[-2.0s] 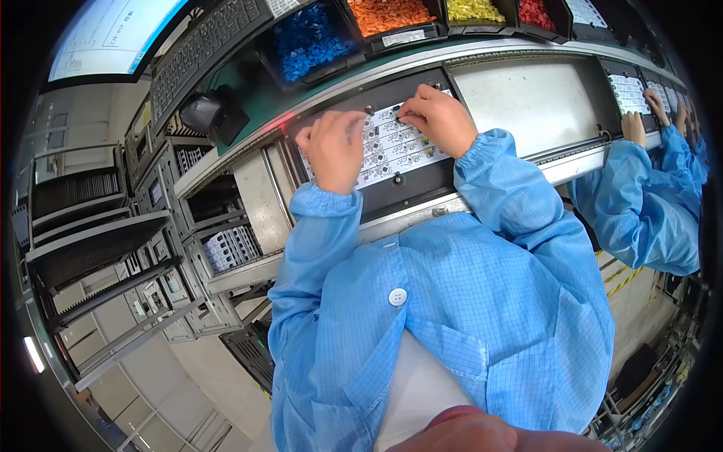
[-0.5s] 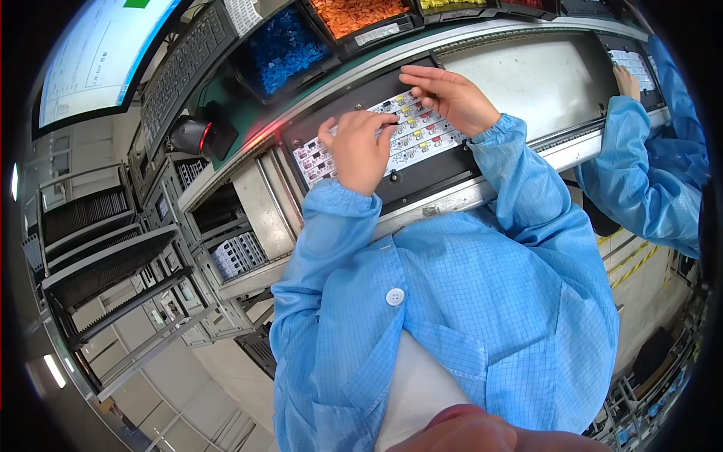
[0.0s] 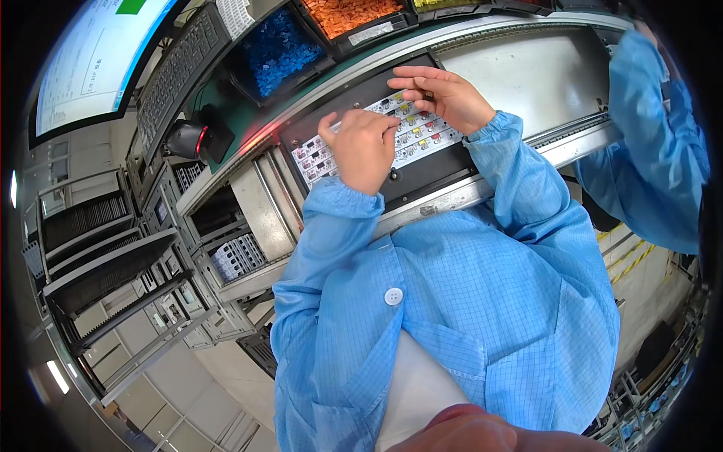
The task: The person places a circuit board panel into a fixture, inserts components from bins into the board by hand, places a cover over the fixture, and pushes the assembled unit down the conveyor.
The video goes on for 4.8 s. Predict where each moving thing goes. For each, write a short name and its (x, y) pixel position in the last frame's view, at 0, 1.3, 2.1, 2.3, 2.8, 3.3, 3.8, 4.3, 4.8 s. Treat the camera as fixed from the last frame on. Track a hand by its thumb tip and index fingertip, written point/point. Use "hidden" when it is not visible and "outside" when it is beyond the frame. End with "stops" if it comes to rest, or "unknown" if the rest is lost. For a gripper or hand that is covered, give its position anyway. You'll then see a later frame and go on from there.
small black component: hidden hidden hidden hidden (405, 91) (398, 97) (433, 135) (441, 132) (445, 132)
left hand: (392, 126)/(395, 125) (405, 131)/(404, 128) (411, 134)/(418, 131) (404, 127)/(411, 119) (402, 100)/(394, 91) (397, 102)/(391, 97) (427, 137)/(431, 136) (432, 135)/(440, 134) (436, 133)/(443, 133)
right hand: (416, 77)/(395, 71) (427, 64)/(409, 56) (427, 65)/(407, 61) (412, 75)/(399, 67) (400, 99)/(393, 93) (408, 103)/(409, 95) (431, 71)/(435, 69) stops

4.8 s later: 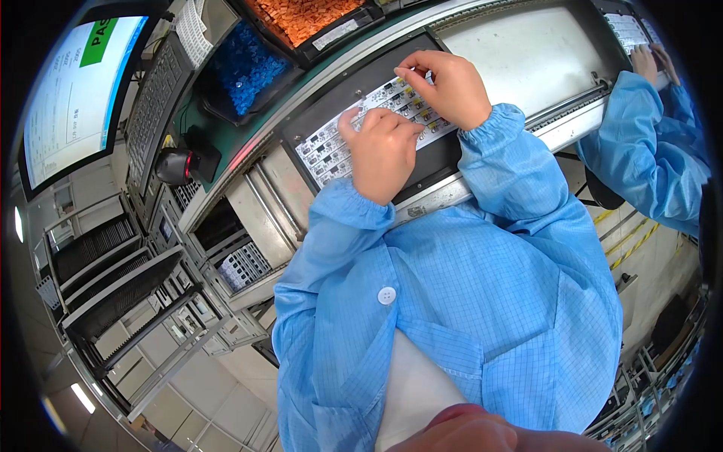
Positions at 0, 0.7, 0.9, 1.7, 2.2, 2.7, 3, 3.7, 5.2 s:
small orange component: hidden hidden hidden hidden (289, 7) (305, 72) (318, 121) (314, 122) (327, 120)

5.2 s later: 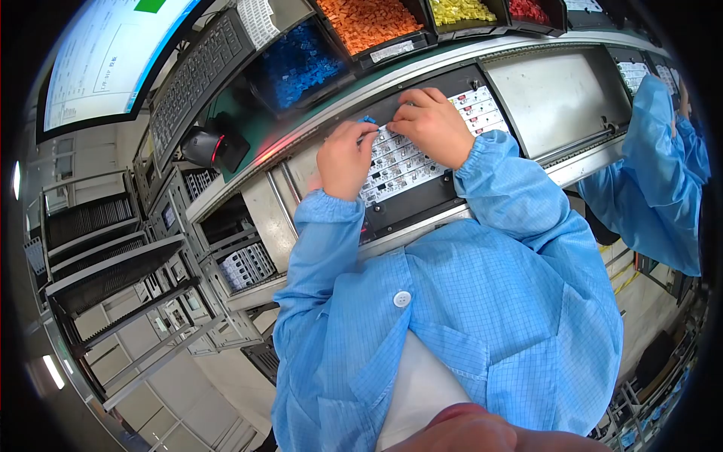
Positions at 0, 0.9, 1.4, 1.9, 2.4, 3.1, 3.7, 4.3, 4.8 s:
black fixture carrying a white circuit board panel: (427, 146) (427, 146) (427, 146) (427, 146) (427, 146) (427, 146) (441, 141) (399, 157) (398, 160)
small blue component: hidden hidden (396, 128) (390, 130) (399, 130) (411, 130) (356, 148) stops
small orange component: (389, 127) (364, 144) stops
left hand: (373, 135)/(372, 131) (376, 120)/(378, 115) (380, 132)/(384, 125) (377, 137)/(374, 130) (383, 140)/(380, 135) (395, 138)/(392, 135) (397, 144)/(399, 140) (339, 132)/(337, 126) (333, 135)/(332, 128)
right hand: (401, 133)/(397, 127) (421, 115)/(419, 104) (417, 121)/(410, 111) (414, 132)/(413, 125) (413, 133)/(410, 126) (446, 90)/(443, 82) (485, 82)/(506, 81) (436, 103)/(447, 83) (393, 116)/(394, 108)

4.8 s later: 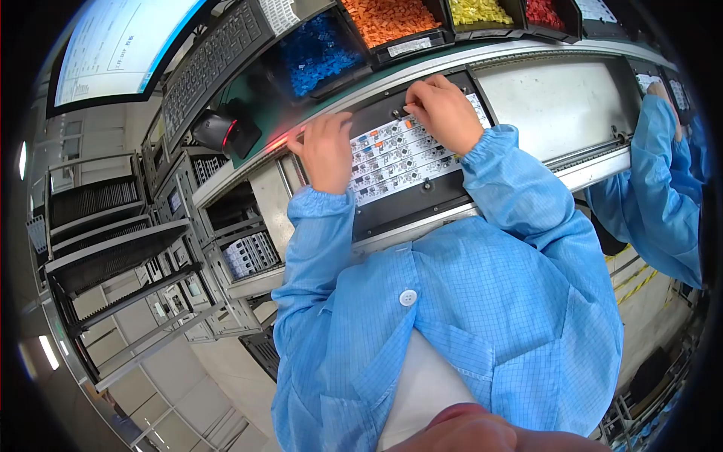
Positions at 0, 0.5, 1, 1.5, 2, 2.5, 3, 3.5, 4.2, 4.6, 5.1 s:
left hand: (347, 126)/(346, 118) (335, 128)/(354, 131) (348, 131)/(361, 131) (359, 136)/(360, 125) (365, 137)/(364, 129) (371, 152)/(369, 143) (386, 155)/(386, 148) (392, 162)/(394, 156) (370, 127)/(372, 120) (381, 145)/(380, 136) (394, 157)/(391, 152)
right hand: (408, 111)/(409, 102) (392, 139)/(388, 127) (392, 152)/(389, 147) (397, 153)/(395, 147) (402, 153)/(399, 149) (427, 118)/(428, 111) (425, 119)/(428, 111) (425, 119)/(430, 109) (422, 138)/(420, 128) (421, 155)/(418, 147) (424, 156)/(422, 150)

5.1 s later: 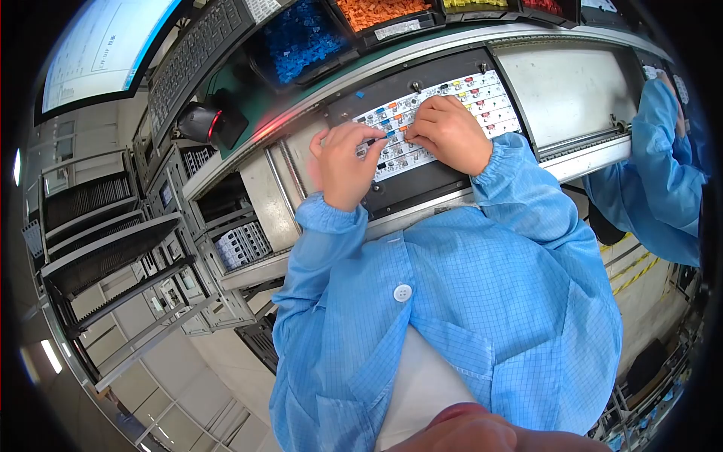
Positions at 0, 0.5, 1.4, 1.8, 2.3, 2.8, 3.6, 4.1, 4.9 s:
black fixture carrying a white circuit board panel: (433, 127) (433, 127) (433, 127) (433, 127) (433, 127) (433, 127) (433, 127) (433, 127) (466, 129)
left hand: (383, 142)/(379, 137) (396, 146)/(395, 142) (369, 92)/(369, 86) (375, 125)/(375, 115) (410, 157)/(410, 150) (415, 153)/(418, 151) (406, 160)/(406, 147) (403, 159)/(406, 152) (355, 138)/(352, 126)
right hand: (415, 141)/(412, 135) (423, 139)/(418, 134) (431, 112)/(430, 105) (376, 8)/(374, 3) (393, 30)/(384, 23) (458, 102)/(448, 90) (441, 145)/(440, 138) (447, 147)/(442, 140) (387, 232)/(377, 217)

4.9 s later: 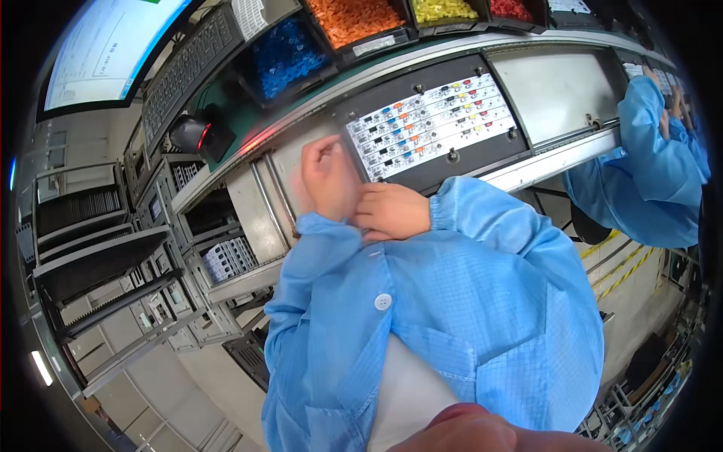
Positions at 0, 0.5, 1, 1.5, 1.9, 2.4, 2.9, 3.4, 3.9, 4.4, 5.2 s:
black fixture carrying a white circuit board panel: (433, 127) (583, 92) stops
black slotted fixture with a green sticker: hidden hidden hidden (256, 382) (254, 380) (196, 376) (266, 209) (278, 199) (218, 239) stops
left hand: (336, 149)/(333, 138) (356, 154)/(357, 149) (320, 187)/(319, 179) (255, 325)/(238, 328) (267, 354)/(252, 357) (228, 384)/(208, 386) (328, 241)/(322, 215) (236, 243)/(218, 235) (195, 268)/(175, 273) (331, 245)/(325, 219) (320, 233)/(318, 215)
right hand: (368, 238)/(358, 224) (500, 131)/(504, 130) (408, 167)/(405, 156) (379, 189)/(374, 185) (382, 191)/(377, 186) (366, 205)/(356, 194) (356, 180)/(349, 168) (357, 186)/(350, 172) (399, 175)/(385, 147) (457, 234)/(462, 224) (411, 227)/(414, 223)

